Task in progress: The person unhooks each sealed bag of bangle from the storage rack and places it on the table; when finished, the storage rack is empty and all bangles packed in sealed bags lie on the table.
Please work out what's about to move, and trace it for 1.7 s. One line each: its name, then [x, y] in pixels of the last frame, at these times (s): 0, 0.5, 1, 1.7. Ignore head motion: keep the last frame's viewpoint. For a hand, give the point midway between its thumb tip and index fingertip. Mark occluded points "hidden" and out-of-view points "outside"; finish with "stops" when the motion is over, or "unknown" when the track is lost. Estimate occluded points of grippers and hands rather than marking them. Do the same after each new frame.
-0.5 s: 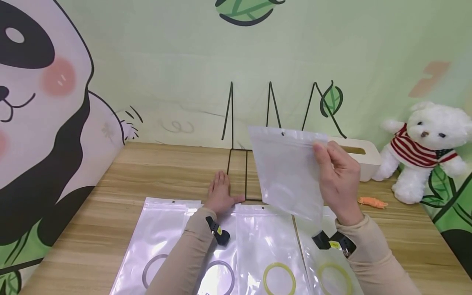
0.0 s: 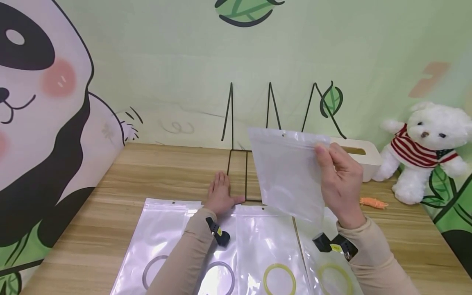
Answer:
translucent sealed bag with white bangle: [291, 175] [295, 177] [320, 186] hidden
right hand: [307, 153] [312, 155] [341, 160] unknown

